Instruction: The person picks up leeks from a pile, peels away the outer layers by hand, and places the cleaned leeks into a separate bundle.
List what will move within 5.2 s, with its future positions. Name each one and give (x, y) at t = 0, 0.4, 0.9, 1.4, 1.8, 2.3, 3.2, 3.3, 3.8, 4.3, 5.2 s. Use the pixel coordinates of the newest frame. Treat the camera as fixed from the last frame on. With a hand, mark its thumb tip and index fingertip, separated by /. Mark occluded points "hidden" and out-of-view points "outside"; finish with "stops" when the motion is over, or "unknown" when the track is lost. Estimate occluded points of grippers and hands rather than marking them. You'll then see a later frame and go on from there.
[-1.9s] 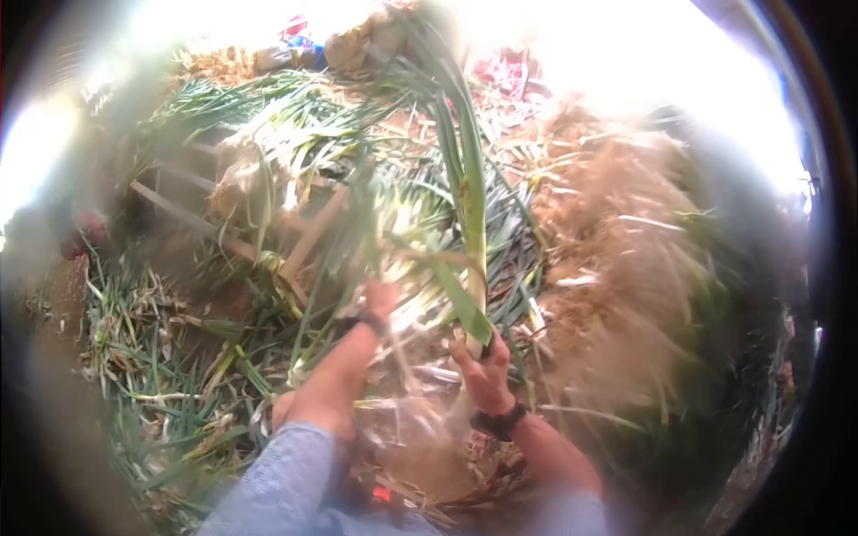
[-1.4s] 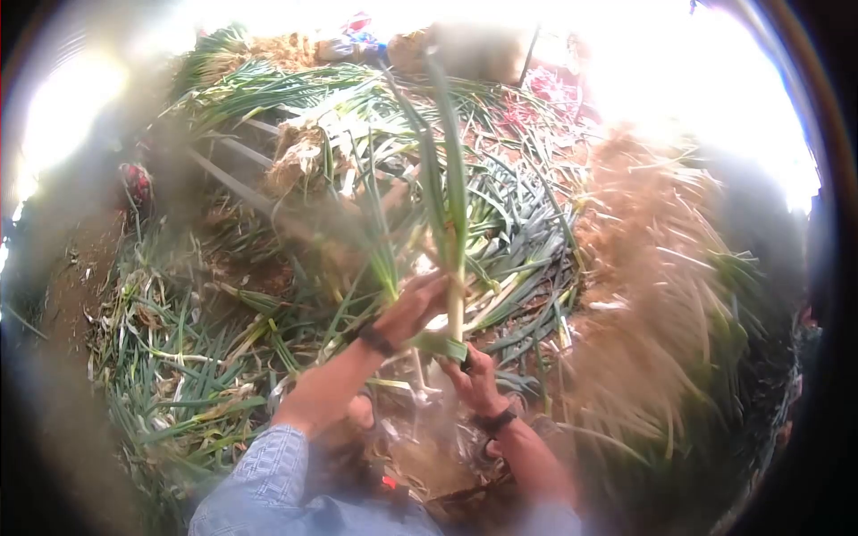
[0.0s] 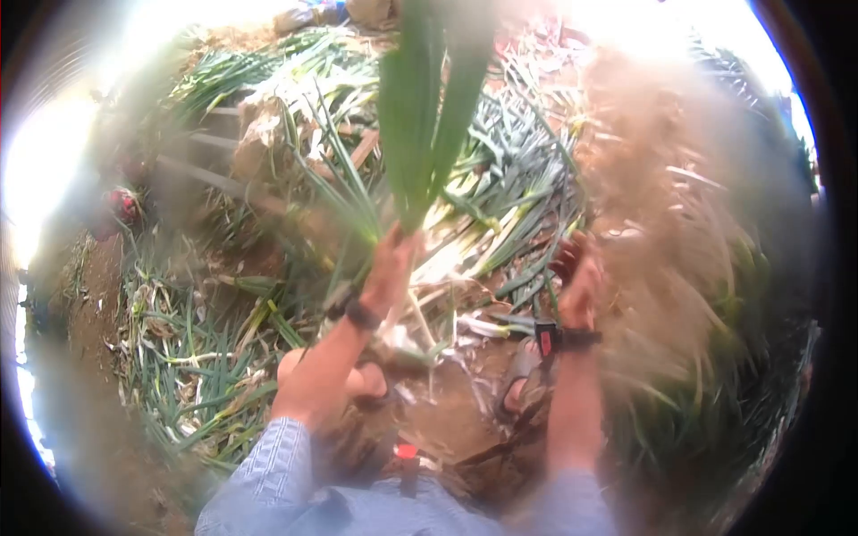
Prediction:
thick leek with broad leaves: (409, 221) (383, 212) (349, 230) (333, 225) (321, 212) (636, 392) hidden hidden hidden hidden hidden
slender long leek: (378, 245) (354, 220) (363, 243) (371, 264) (378, 279) (390, 276) (389, 256) (394, 265) (383, 257) (389, 261) (448, 264)
left hand: (416, 231)/(423, 224) (364, 190)/(400, 191) (351, 224)/(366, 233) (338, 216)/(343, 224) (327, 210)/(332, 220) (490, 397)/(508, 383) (441, 355)/(435, 347) (447, 358)/(439, 351) (432, 358)/(426, 346) (424, 347)/(424, 344) (472, 275)/(478, 281)
right hand: (577, 251)/(574, 234) (398, 341)/(392, 323) (398, 317)/(393, 324) (379, 341)/(393, 325) (379, 412)/(386, 386) (602, 399)/(599, 396) (562, 425)/(584, 403) (553, 431)/(584, 404) (564, 430)/(588, 406) (601, 320)/(595, 308) (468, 330)/(491, 295)

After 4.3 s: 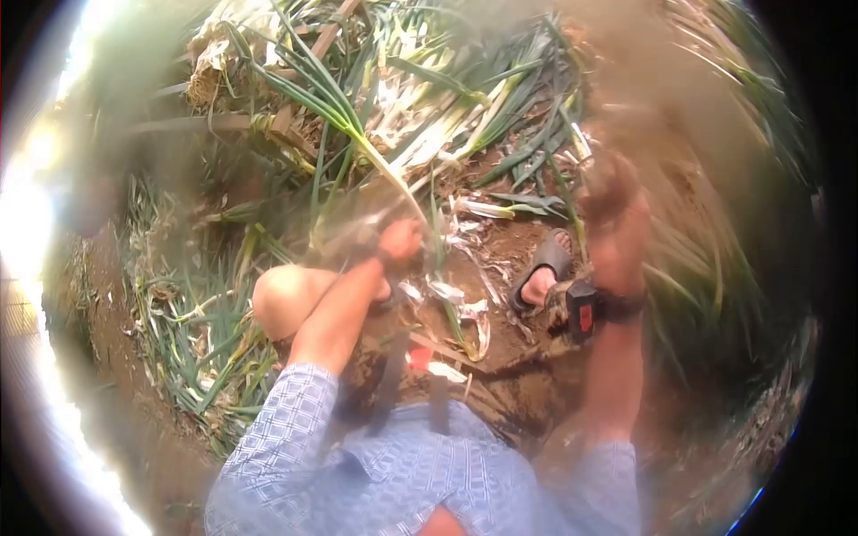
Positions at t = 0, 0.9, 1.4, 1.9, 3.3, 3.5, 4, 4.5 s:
slender long leek: (369, 150) (435, 124) (483, 117) (330, 57) (576, 145) (566, 141) (549, 139) (503, 151)
white-stemmed leek: hidden hidden hidden hidden (450, 126) (450, 126) (458, 119) (485, 144)
left hand: (418, 235)/(419, 232) (449, 132)/(459, 140) (486, 133)/(480, 137) outside/(317, 11) (409, 161)/(403, 154) (409, 161)/(403, 154) (449, 143)/(436, 142) (463, 222)/(465, 220)
right hand: (615, 176)/(606, 163) (457, 200)/(480, 159) (507, 154)/(500, 149) (528, 293)/(533, 281) (547, 176)/(542, 181) (537, 182)/(534, 187) (518, 186)/(516, 188) (473, 185)/(466, 188)

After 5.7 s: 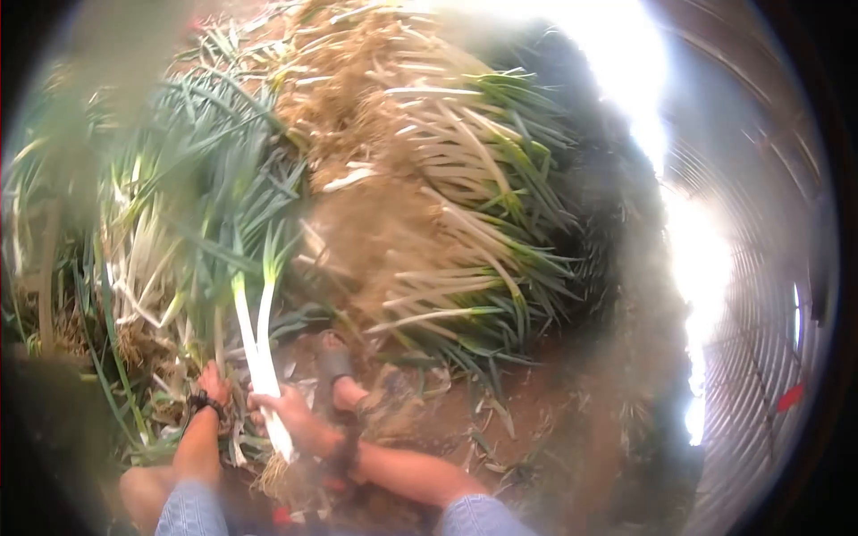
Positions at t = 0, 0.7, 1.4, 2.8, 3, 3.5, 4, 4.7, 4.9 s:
slender long leek: (267, 306) (280, 333) (259, 355) (177, 427) (164, 380) (196, 429) (209, 444) (200, 394) (167, 389)
white-stemmed leek: (243, 308) (264, 327) (248, 352) (175, 414) (167, 372) (197, 415) (210, 435) (197, 390) (164, 380)
long white-stemmed leek: hidden (234, 344) (254, 410) (190, 426) (188, 415) (207, 445) (217, 445) (206, 412) (176, 409)
left hand: (227, 381)/(212, 360) (252, 410)/(256, 401) (273, 477)/(282, 465) (165, 388)/(166, 374) (143, 365)/(142, 358) (191, 418)/(198, 408) (189, 415)/(211, 410) (174, 372)/(180, 370) (155, 363)/(161, 364)
right hand: (251, 395)/(250, 396) (257, 405)/(252, 397) (246, 392)/(246, 395) (274, 531)/(278, 529) outside (242, 495)/(233, 469) (303, 532)/(278, 509) outside (413, 525)/(401, 488)

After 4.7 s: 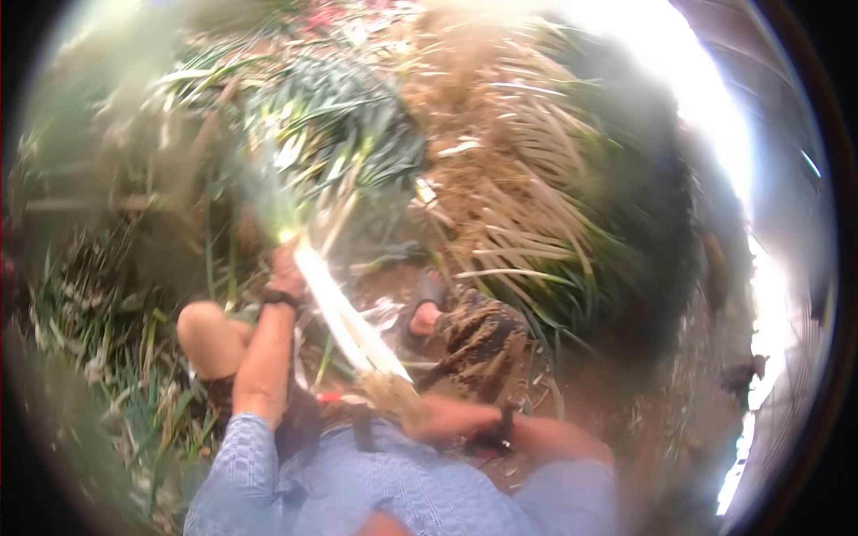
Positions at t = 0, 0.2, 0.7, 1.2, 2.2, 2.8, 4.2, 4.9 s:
slender long leek: (308, 259) (294, 227) (583, 186) hidden hidden hidden hidden hidden
white-stemmed leek: (304, 263) (289, 230) (578, 182) hidden hidden hidden hidden hidden
long white-stemmed leek: (307, 275) (293, 245) (573, 179) hidden hidden hidden hidden hidden
thick leek with fanned leaves: hidden hidden hidden hidden (397, 194) (267, 90) (162, 190) (168, 179)
left hand: (295, 235)/(300, 236) (295, 204)/(298, 208) (519, 170)/(508, 142) (309, 253)/(307, 257) (387, 247)/(382, 246) (286, 106)/(293, 113) (180, 188)/(178, 197) (210, 195)/(212, 202)
right hand: (415, 431)/(401, 415) (454, 373)/(454, 345) (522, 211)/(512, 216) (495, 216)/(496, 216) (381, 199)/(384, 203) (319, 181)/(309, 187) (226, 272)/(225, 241) (325, 197)/(333, 193)

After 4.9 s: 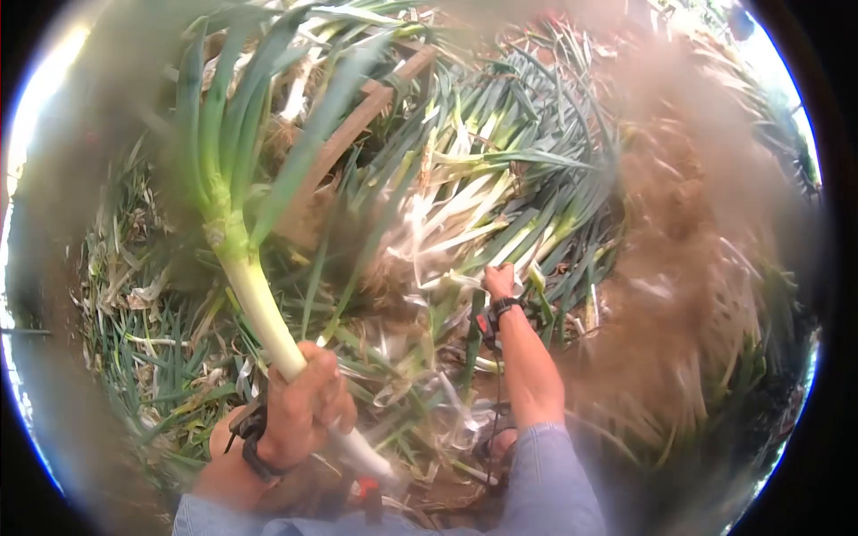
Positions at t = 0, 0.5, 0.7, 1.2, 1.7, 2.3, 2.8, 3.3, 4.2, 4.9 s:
thick leek with fanned leaves: (248, 281) (332, 283) (315, 308) (347, 295) (347, 284) (358, 316) (245, 256) (252, 229) (274, 279) (333, 344)
pale leek with curved top: (513, 244) (513, 244) (513, 244) (513, 244) (502, 251) (600, 304) (242, 391) (241, 359) (279, 370) (449, 476)
left hand: (325, 356)/(327, 373) (392, 377)/(394, 385) (377, 392)/(380, 401) (393, 391)/(394, 396) (389, 374)/(391, 393) (418, 400)/(410, 396) (282, 285)/(279, 289) (282, 254)/(278, 256) (298, 295)/(301, 302) (377, 423)/(362, 376)
right hand: (487, 264)/(499, 262) (459, 266)/(459, 271) (464, 270)/(471, 270) (477, 265)/(480, 262) (466, 260)/(472, 262) (504, 296)/(507, 289) (357, 369)/(361, 345) (339, 448)/(340, 430) (455, 496)/(459, 470) (392, 464)/(392, 443)

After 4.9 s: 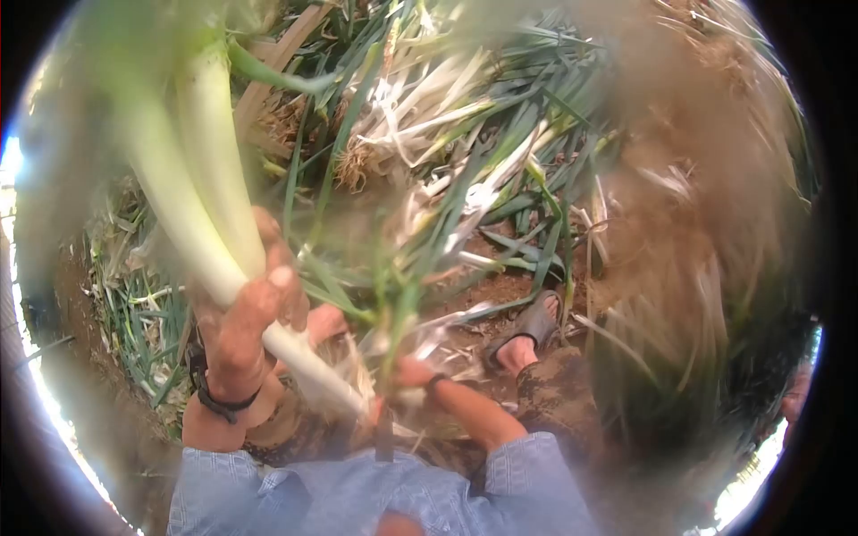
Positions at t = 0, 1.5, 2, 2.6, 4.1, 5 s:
thick leek with fanned leaves: (221, 174) (276, 171) (182, 266) (331, 188) (287, 204) (393, 318)
pale leek with curved top: (201, 248) (265, 223) (211, 253) (347, 193) (307, 174) (400, 302)
leek with long straight leaves: hidden (542, 246) (268, 126) (296, 249) (254, 301) (420, 318)
left hand: (279, 276)/(270, 222) (312, 271)/(307, 252) (217, 357)/(283, 308) (309, 165)/(321, 162) (226, 134)/(251, 129) (401, 353)/(415, 316)
right hand: (395, 381)/(395, 358) (503, 260)/(493, 269) (336, 362)/(329, 347) (330, 450)/(342, 442) (341, 478)/(323, 473) (471, 453)/(477, 450)

